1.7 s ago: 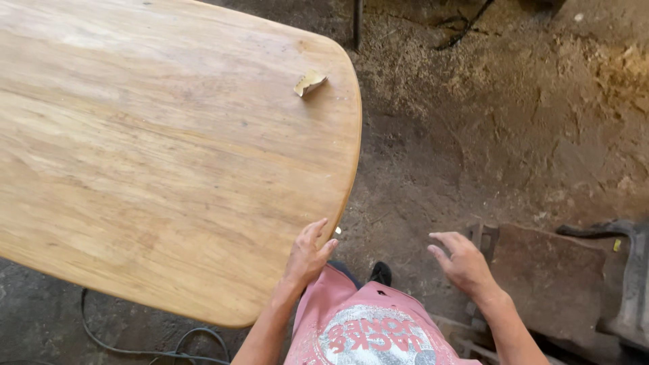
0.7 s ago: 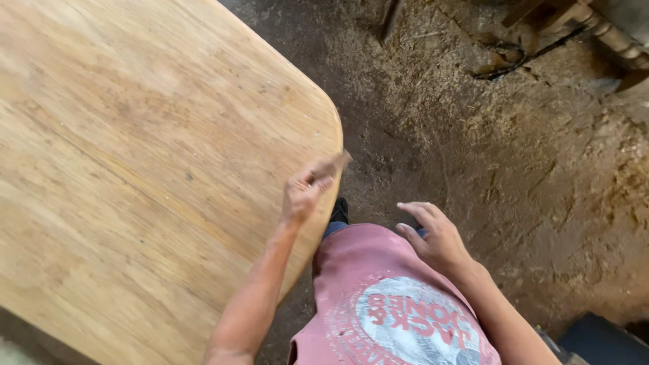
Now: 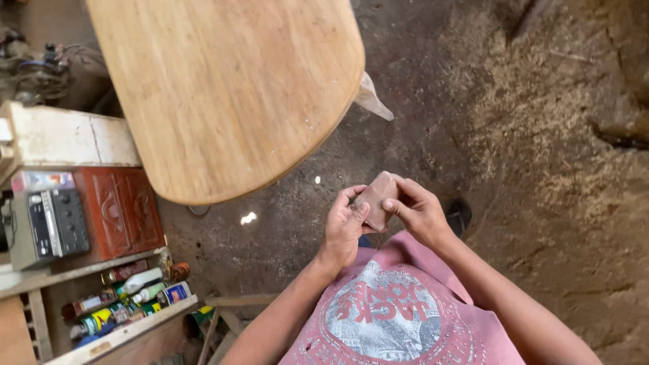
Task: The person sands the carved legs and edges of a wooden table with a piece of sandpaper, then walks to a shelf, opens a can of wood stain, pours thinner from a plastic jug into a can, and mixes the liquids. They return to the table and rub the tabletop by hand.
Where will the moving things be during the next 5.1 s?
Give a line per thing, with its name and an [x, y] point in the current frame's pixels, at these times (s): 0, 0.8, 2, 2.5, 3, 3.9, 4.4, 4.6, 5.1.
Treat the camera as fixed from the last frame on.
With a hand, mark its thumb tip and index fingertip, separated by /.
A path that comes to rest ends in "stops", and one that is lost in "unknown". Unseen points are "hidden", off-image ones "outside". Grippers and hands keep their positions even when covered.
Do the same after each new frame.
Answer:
folded piece of brown sandpaper: [376, 200] [296, 199] [360, 111] [344, 128] [359, 134] [356, 119] [342, 136] [372, 89] [371, 102]
left hand: [365, 207]/[366, 193] [304, 204]/[305, 198] [324, 98]/[301, 68] stops
right hand: [383, 204]/[384, 178] [311, 201]/[317, 198] [362, 122]/[365, 128] [359, 122]/[363, 123] [366, 140]/[367, 144] [356, 130]/[360, 135] [361, 122]/[363, 125] [375, 102]/[377, 110] [379, 95]/[381, 100]

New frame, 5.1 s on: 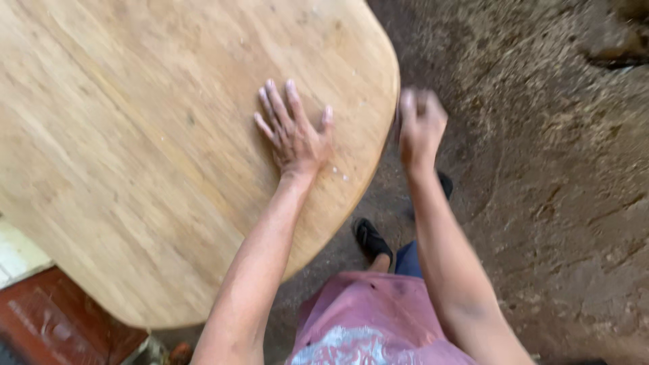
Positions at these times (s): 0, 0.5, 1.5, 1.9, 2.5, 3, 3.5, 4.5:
folded piece of brown sandpaper: [414, 102] [411, 111] [379, 170] [376, 186] [397, 135] [406, 72] [383, 72] [340, 4]
left hand: [328, 110]/[286, 81] [329, 110]/[286, 80] [320, 108]/[279, 79] [320, 108]/[279, 79] [321, 108]/[280, 79] [323, 114]/[282, 85] [310, 130]/[277, 101] [322, 129]/[288, 101]
right hand: [406, 86]/[404, 92] [403, 95]/[402, 103] [372, 177]/[373, 182] [371, 174]/[375, 184] [389, 132]/[390, 136] [395, 73]/[398, 77] [381, 68]/[385, 81] [338, 8]/[353, 6]

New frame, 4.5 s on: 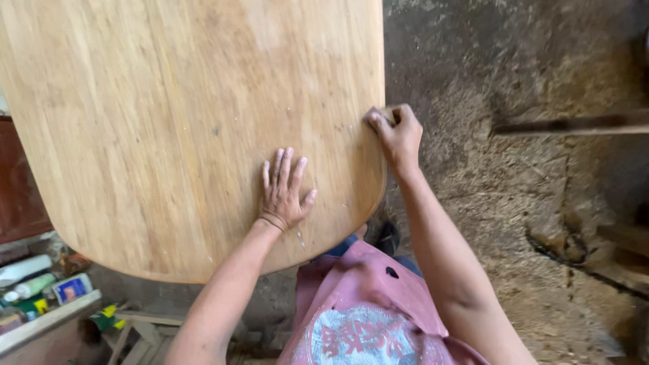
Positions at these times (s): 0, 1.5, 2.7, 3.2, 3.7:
folded piece of brown sandpaper: [380, 117] [352, 220] [362, 160] [356, 159] [348, 146]
left hand: [314, 191]/[302, 158] [345, 227]/[343, 217] [319, 228]/[341, 235] [319, 226]/[339, 235] [310, 227]/[333, 247]
right hand: [377, 120]/[388, 123] [364, 223]/[347, 214] [391, 157]/[373, 165] [393, 161]/[373, 166] [366, 131]/[348, 144]

